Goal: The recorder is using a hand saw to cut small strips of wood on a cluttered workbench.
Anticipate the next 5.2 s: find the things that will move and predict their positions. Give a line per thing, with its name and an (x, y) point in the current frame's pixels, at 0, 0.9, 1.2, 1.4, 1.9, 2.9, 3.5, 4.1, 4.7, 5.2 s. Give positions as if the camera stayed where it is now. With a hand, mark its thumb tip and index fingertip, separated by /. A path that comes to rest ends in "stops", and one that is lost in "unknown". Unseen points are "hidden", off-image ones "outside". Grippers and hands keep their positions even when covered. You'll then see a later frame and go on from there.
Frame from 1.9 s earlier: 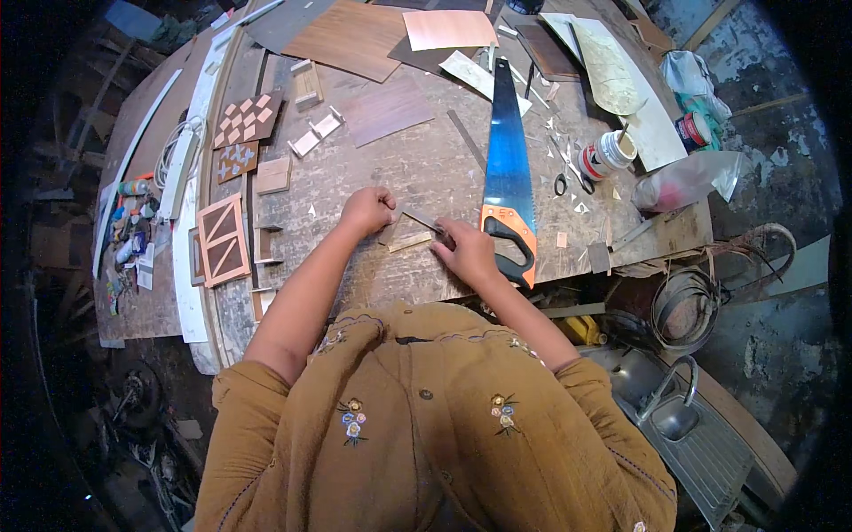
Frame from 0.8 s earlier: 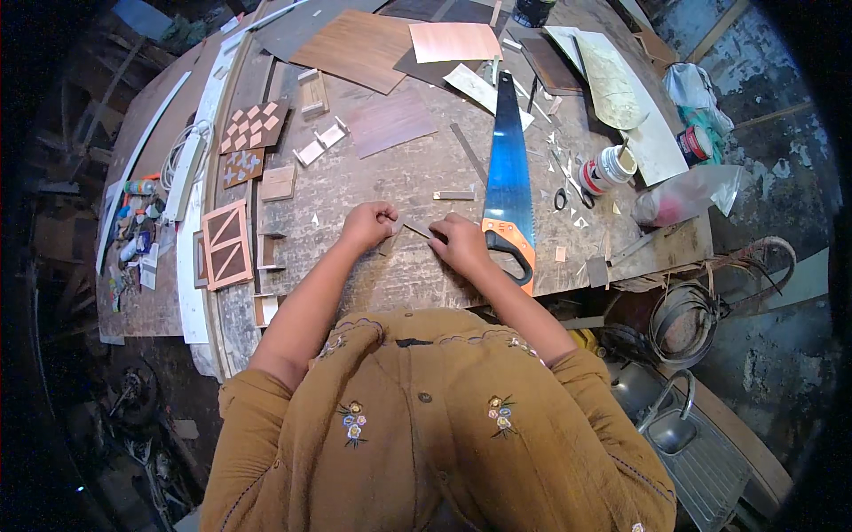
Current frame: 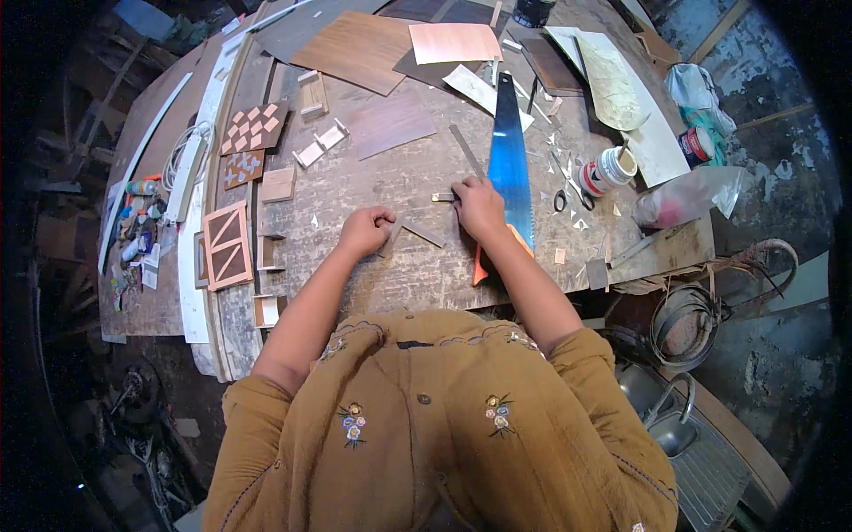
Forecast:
hand saw with orange handle: (509, 184) (509, 184) (509, 184) (509, 184) (499, 194) (525, 346) (511, 343) (508, 341) stops
small pale wooden strip piece: (446, 197) (373, 231) (345, 253) (353, 261) (377, 273) (445, 312) (494, 281) stops
short dark wood strip: (422, 235) (415, 235) (432, 204) (439, 199) stops
left hand: (386, 232)/(387, 221) (368, 229)/(377, 229) (347, 255)/(355, 248) (352, 264)/(359, 257) (375, 279)/(382, 264) (438, 305)/(441, 296) (485, 276)/(488, 266) (489, 279)/(493, 272) stops
right hand: (454, 200)/(454, 189) (429, 241)/(426, 226) (434, 221)/(432, 207) (399, 232)/(395, 216) (485, 286)/(501, 258) (504, 409)/(507, 407) (483, 408)/(487, 403) (477, 415)/(484, 413) (474, 408)/(478, 411) (468, 409)/(473, 416)

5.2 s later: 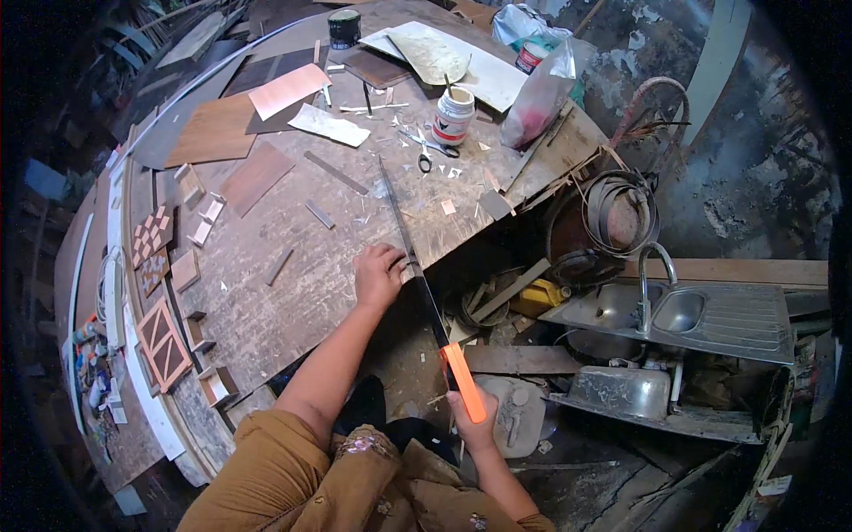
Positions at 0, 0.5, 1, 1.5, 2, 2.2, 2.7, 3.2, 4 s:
hand saw with orange handle: (429, 293) (462, 285) (435, 288) (429, 294) (429, 305) (423, 286) (426, 287) (418, 263) (421, 278)
right hand: (444, 393)/(456, 398) (489, 401)/(491, 407) (455, 387)/(460, 384) (452, 394)/(461, 394) (446, 405)/(457, 408) (439, 384)/(452, 392) (448, 386)/(457, 392) (432, 360)/(443, 369) (435, 387)/(447, 396)

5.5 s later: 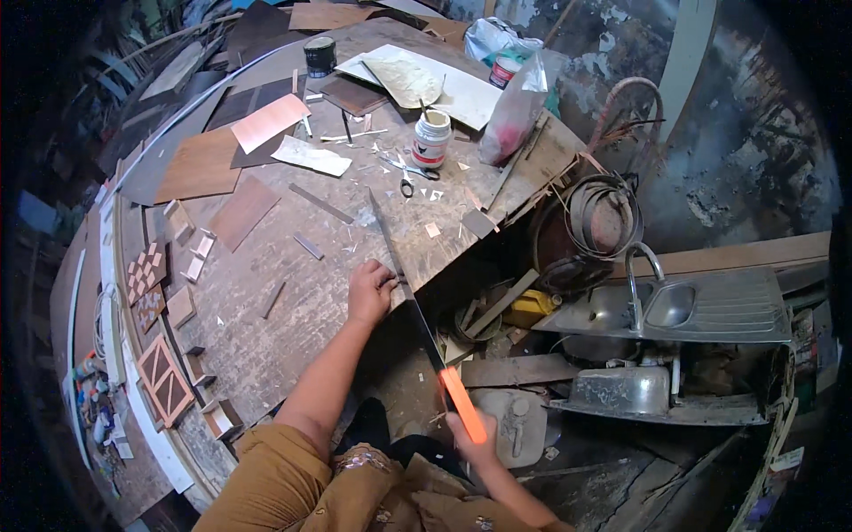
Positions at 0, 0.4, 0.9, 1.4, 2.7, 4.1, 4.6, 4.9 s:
hand saw with orange handle: (418, 317) (413, 290) (406, 286) (415, 288) (404, 266) (414, 310) (420, 321) (421, 311)
right hand: (444, 409)/(455, 417) (432, 382)/(438, 387) (430, 393)/(441, 399) (444, 387)/(450, 394) (415, 357)/(423, 361) (434, 408)/(441, 415) (442, 426)/(452, 432) (456, 413)/(465, 423)

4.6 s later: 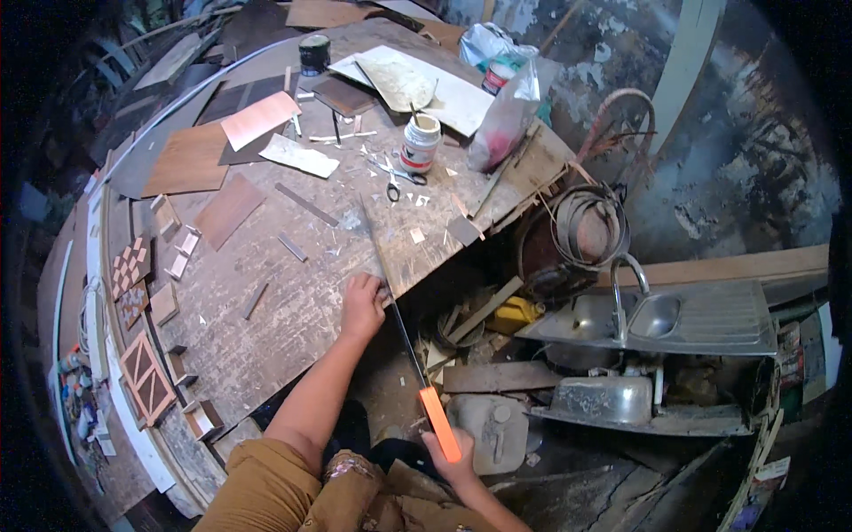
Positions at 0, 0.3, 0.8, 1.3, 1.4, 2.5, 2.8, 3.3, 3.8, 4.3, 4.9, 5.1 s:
hand saw with orange handle: (402, 326) (404, 316) (403, 322) (399, 295) (399, 293) (408, 332) (409, 330) (416, 319) (399, 286) (391, 284) (394, 314) (390, 296)
right hand: (423, 432)/(434, 438) (438, 420)/(447, 429) (430, 429)/(441, 432) (431, 399)/(439, 403) (427, 396)/(436, 400) (430, 440)/(441, 446) (446, 433)/(449, 444) (439, 436)/(443, 438) (424, 387)/(432, 395) (417, 385)/(427, 392) (416, 418)/(426, 419) (403, 390)/(413, 390)

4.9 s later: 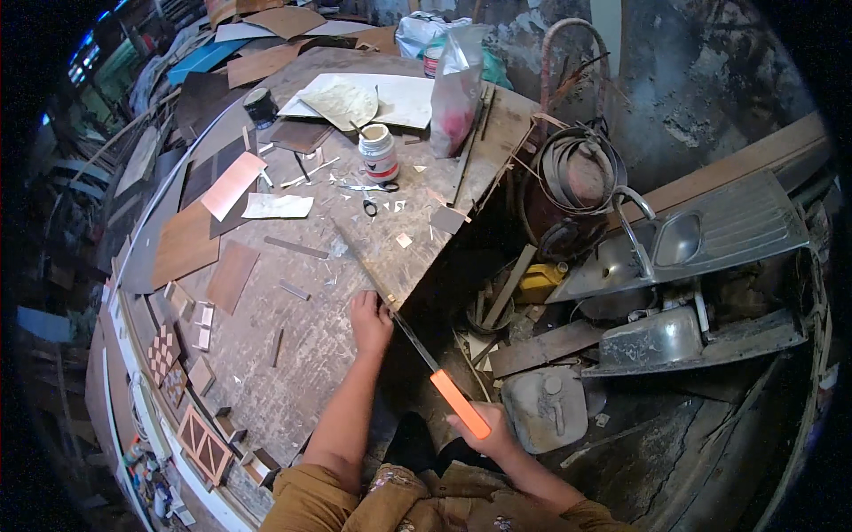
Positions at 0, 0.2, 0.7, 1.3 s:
hand saw with orange handle: (399, 323) (390, 308) (386, 281) (399, 307)
right hand: (447, 417)/(459, 415) (428, 393)/(439, 390) (423, 372)/(434, 376) (440, 393)/(449, 396)

